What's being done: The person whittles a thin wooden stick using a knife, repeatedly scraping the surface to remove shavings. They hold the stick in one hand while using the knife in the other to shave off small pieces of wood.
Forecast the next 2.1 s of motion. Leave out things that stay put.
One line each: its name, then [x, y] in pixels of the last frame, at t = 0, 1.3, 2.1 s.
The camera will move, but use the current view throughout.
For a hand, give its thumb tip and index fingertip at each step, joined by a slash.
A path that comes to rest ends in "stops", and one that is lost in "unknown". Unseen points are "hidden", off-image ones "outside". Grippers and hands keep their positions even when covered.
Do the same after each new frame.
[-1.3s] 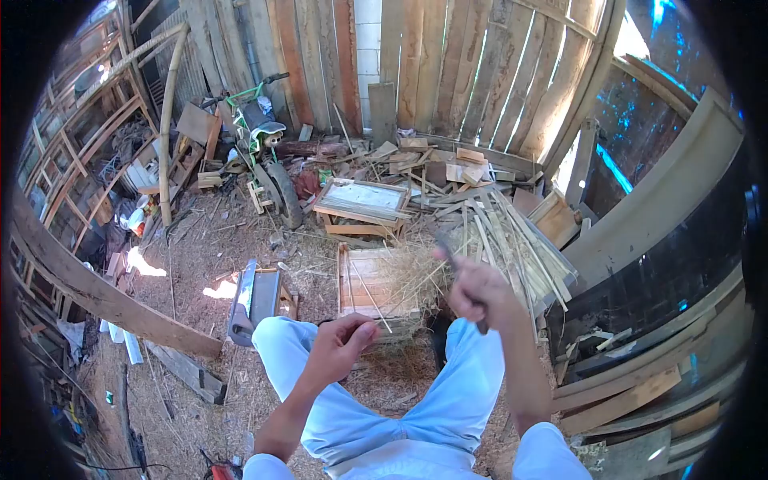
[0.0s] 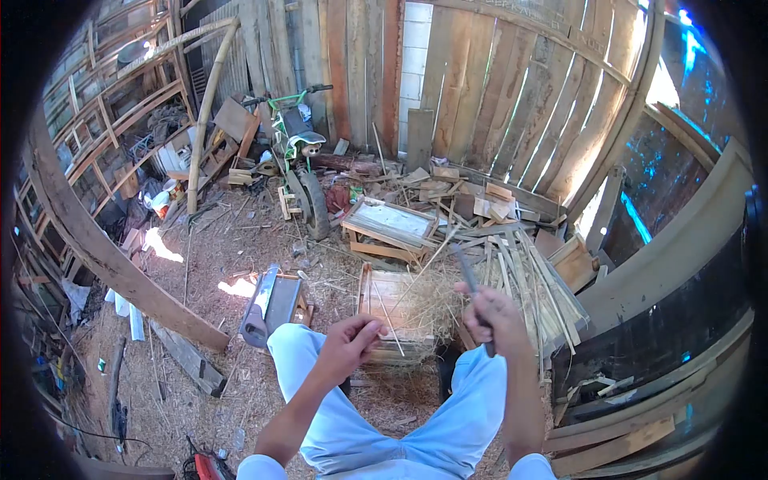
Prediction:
knife with dark handle: [474, 295] [432, 326] [521, 265]
thin wooden stick: [421, 274] [456, 304] [432, 302]
left hand: [377, 321]/[382, 332] [406, 342]/[406, 337] [373, 345]/[373, 342]
right hand: [479, 294]/[461, 285] [436, 324]/[416, 324] [521, 259]/[507, 259]

